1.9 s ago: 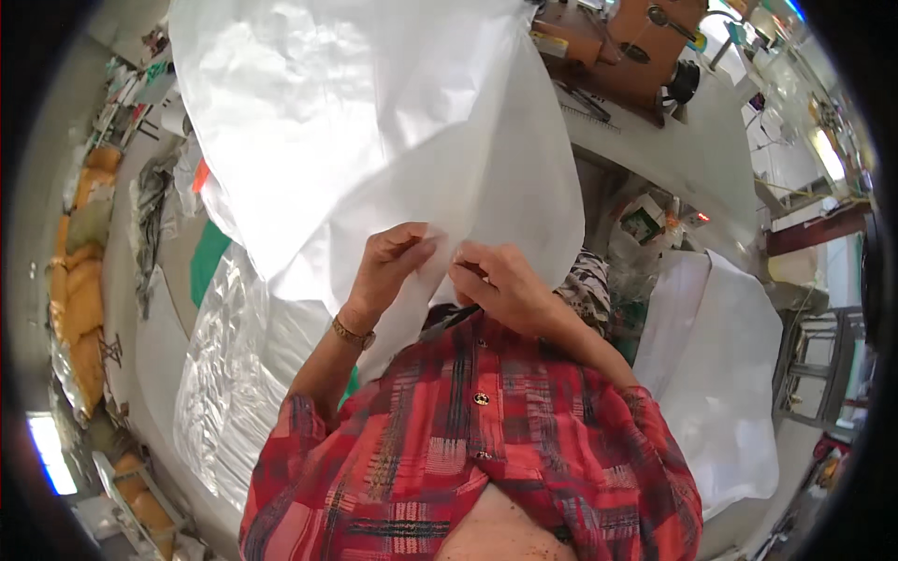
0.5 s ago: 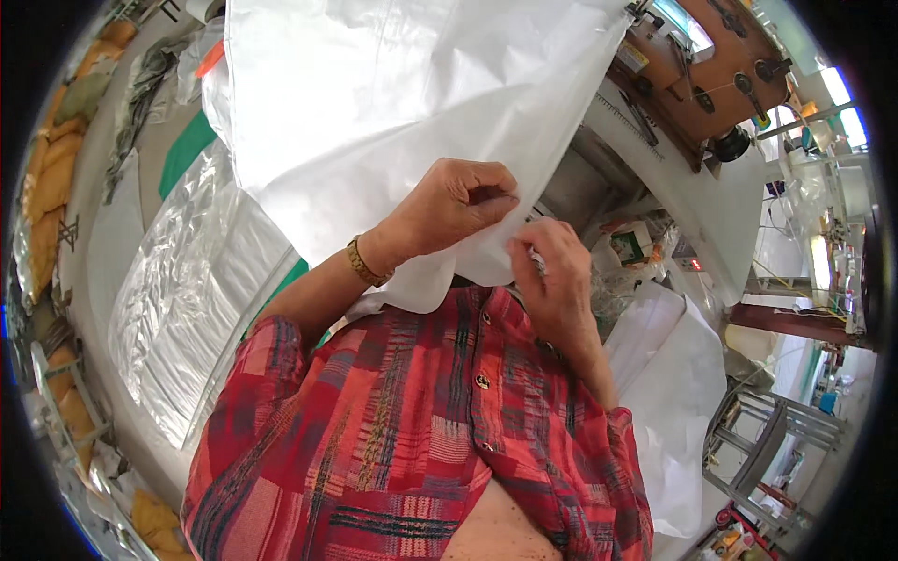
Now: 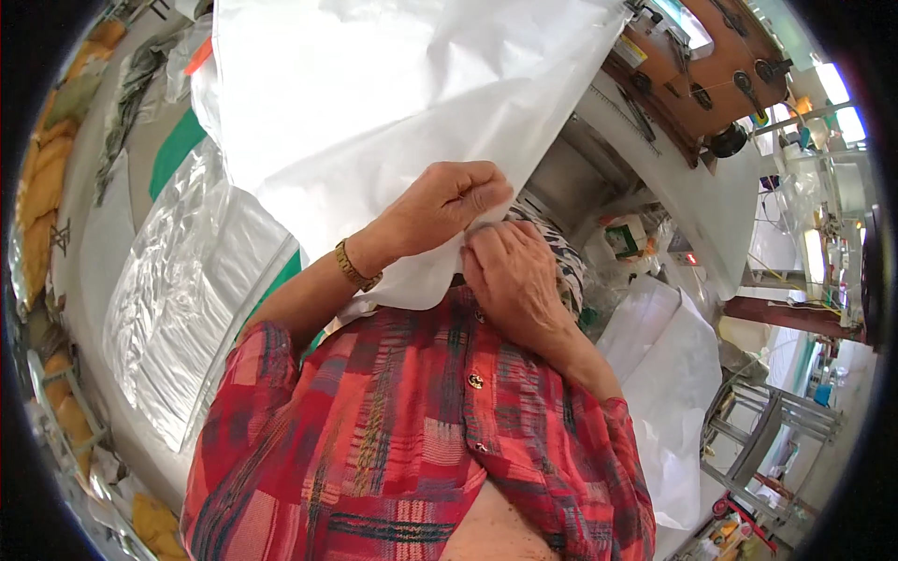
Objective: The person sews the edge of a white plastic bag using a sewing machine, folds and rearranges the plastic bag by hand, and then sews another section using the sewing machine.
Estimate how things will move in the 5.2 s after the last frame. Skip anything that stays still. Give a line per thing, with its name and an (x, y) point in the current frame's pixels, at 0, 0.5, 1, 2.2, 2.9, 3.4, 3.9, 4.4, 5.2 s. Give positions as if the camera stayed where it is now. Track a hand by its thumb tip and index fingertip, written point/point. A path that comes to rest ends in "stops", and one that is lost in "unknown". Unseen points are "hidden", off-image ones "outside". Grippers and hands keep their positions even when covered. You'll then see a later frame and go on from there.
large white plastic bag: (393, 98) (383, 21) (364, 68) (379, 95) (377, 88) (385, 76) (413, 39) (424, 8) outside
left hand: (496, 202)/(496, 200) (446, 95)/(442, 87) (422, 166)/(431, 156) (458, 157)/(453, 150) (471, 154)/(482, 135) (452, 153)/(464, 137) (475, 187)/(493, 173) (511, 128)/(516, 122) (606, 28)/(607, 23)
right hand: (465, 253)/(473, 249) (421, 122)/(423, 104) (465, 144)/(463, 139) (497, 128)/(507, 115) (517, 101)/(535, 93) (564, 55)/(582, 50) (583, 52)/(597, 42) (581, 55)/(592, 43) (607, 51)/(623, 28)

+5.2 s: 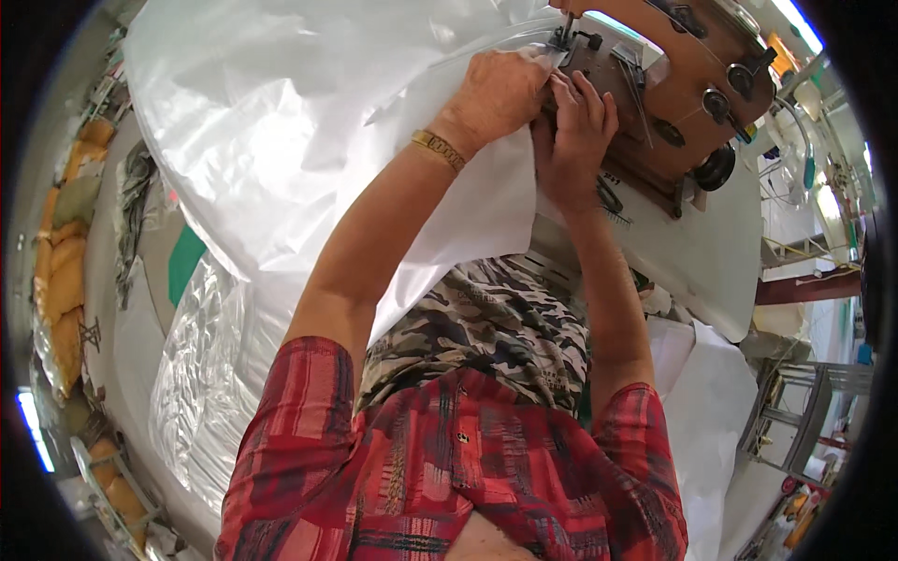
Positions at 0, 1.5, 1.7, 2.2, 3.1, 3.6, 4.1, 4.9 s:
large white plastic bag: (330, 126) (340, 183) (353, 171) (347, 142) (357, 174) (376, 221) (391, 169) (389, 152)
left hand: (537, 85)/(538, 76) (401, 96)/(396, 79) (405, 93)/(397, 76) (397, 100)/(389, 83) (402, 95)/(395, 77) (403, 96)/(394, 79) (406, 130)/(395, 86) (353, 176)/(358, 167)
right hand: (544, 115)/(554, 80) (387, 244)/(370, 223) (363, 240)/(356, 219) (342, 353)/(342, 342) (407, 298)/(413, 294) (469, 511)/(484, 499) (457, 371)/(462, 351) (500, 144)/(479, 143)

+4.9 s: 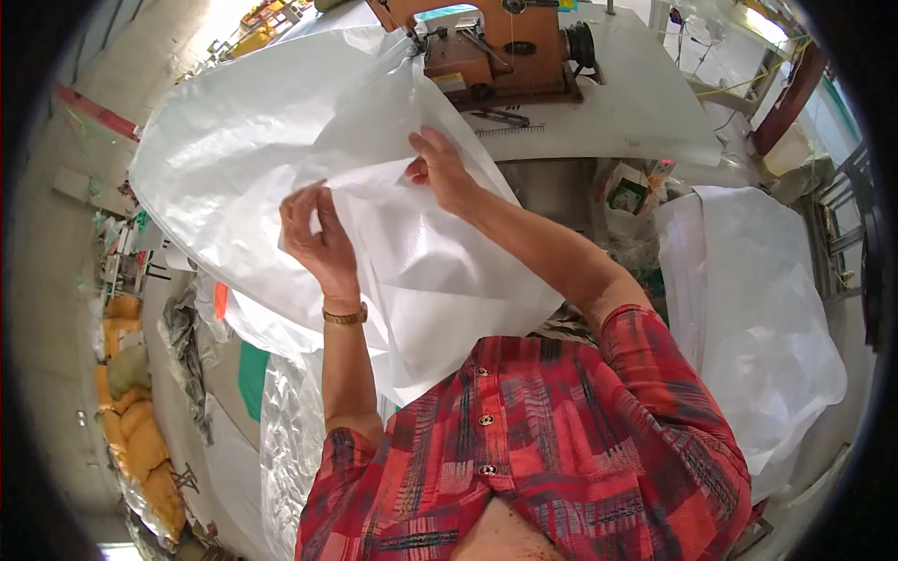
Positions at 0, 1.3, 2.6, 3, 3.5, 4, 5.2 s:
large white plastic bag: (344, 175) (351, 211) (366, 244) (369, 251) (348, 257) (344, 259) (346, 249)
left hand: (324, 193)/(323, 185) (387, 246)/(380, 231) (436, 242)/(438, 248) (443, 243)/(446, 253) (444, 253)/(447, 254) (420, 257)/(420, 259) (431, 258)/(438, 263)
right hand: (417, 135)/(407, 145) (434, 266)/(430, 284) (445, 312)/(458, 306) (539, 246)/(549, 240) (457, 313)/(468, 305) (450, 290)/(447, 279) (435, 241)/(426, 241)

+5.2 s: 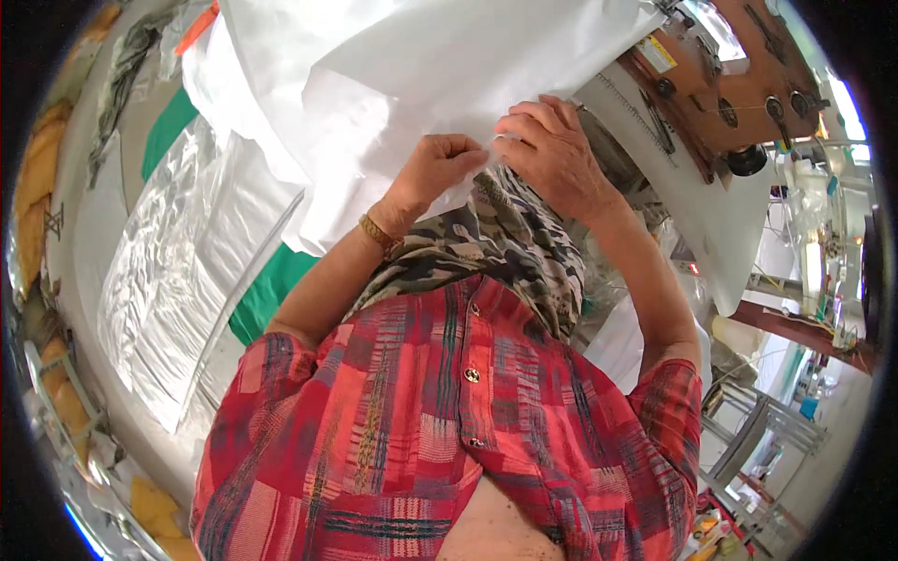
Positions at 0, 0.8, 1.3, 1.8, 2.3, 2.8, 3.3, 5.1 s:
large white plastic bag: (407, 70) (406, 77) (380, 78) (395, 44) (420, 10) outside outside outside
left hand: (483, 157)/(483, 165) (486, 166)/(497, 118) (504, 137)/(517, 116) (479, 131)/(486, 123) (473, 143)/(485, 134) (500, 151)/(517, 143) (576, 66)/(591, 56) (603, 55)/(621, 47)
right hand: (516, 153)/(507, 143) (513, 152)/(510, 143) (543, 102)/(554, 94) (577, 65)/(607, 56) (583, 48)/(609, 34) (604, 45)/(619, 41) (615, 42)/(626, 28) (632, 45)/(640, 25)

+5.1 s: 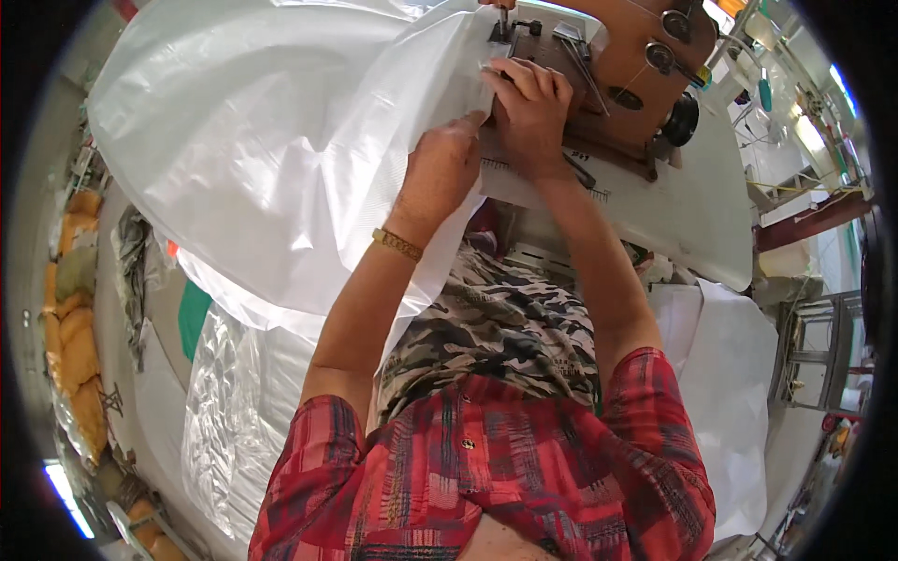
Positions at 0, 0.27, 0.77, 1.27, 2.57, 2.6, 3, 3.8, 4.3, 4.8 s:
large white plastic bag: (302, 154) (296, 148) (296, 137) (296, 140) (359, 261) (358, 266) (385, 272) (387, 283) (406, 307) (375, 292)
left hand: (471, 139)/(483, 115) (475, 127)/(487, 111) (483, 97)/(489, 83) (485, 87)/(490, 71) (409, 374)/(404, 362) (405, 375)/(400, 362) (344, 336)/(339, 332) (365, 366)/(363, 335) (352, 354)/(353, 340) (182, 441)/(185, 429)
right hand: (498, 100)/(488, 76) (495, 102)/(487, 72) (489, 95)/(489, 69) (492, 92)/(496, 60) (450, 346)/(451, 345) (456, 353)/(459, 351) (569, 340)/(575, 326) (486, 394)/(476, 384) (579, 413)/(584, 398) (602, 354)/(608, 351)

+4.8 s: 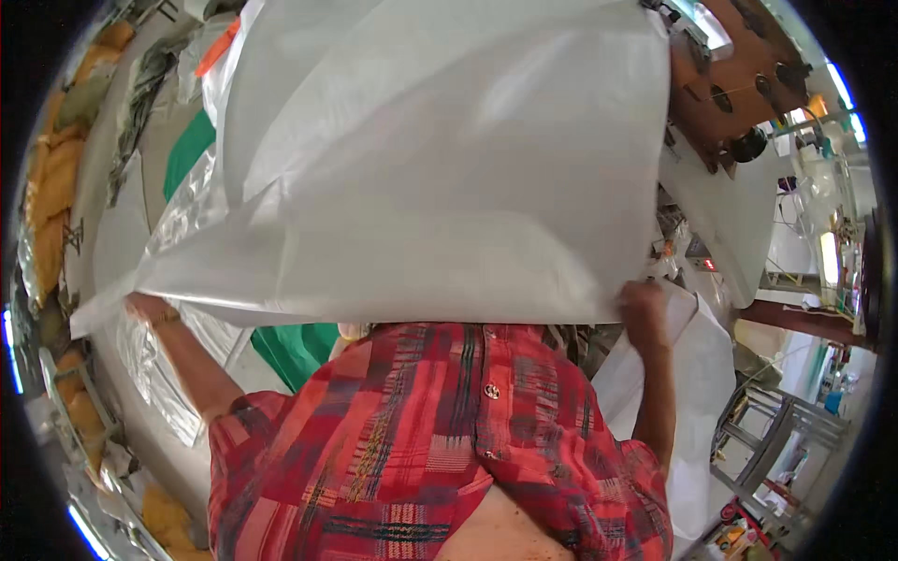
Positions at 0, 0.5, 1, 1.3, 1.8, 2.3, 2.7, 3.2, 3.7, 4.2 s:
large white plastic bag: (449, 147) (469, 85) (464, 43) (463, 58) (483, 75) (476, 103) (495, 77) (487, 76) (485, 54) (455, 53)
left hand: (152, 254)/(161, 243) (236, 182)/(233, 159) (519, 285)/(534, 275) (505, 324)/(534, 317) (503, 129)/(515, 113) (299, 156)/(289, 161) (436, 139)/(422, 150) (431, 109)/(409, 117) (473, 34)/(439, 37) (439, 39)/(396, 34)
right hand: (617, 310)/(624, 310) (627, 98)/(615, 96) (562, 20)/(513, 15) (397, 220)/(392, 225) (580, 178)/(595, 162) (635, 202)/(636, 196) (636, 197)/(633, 191) (646, 209)/(639, 203) (637, 200)/(628, 196) (612, 178)/(617, 159)

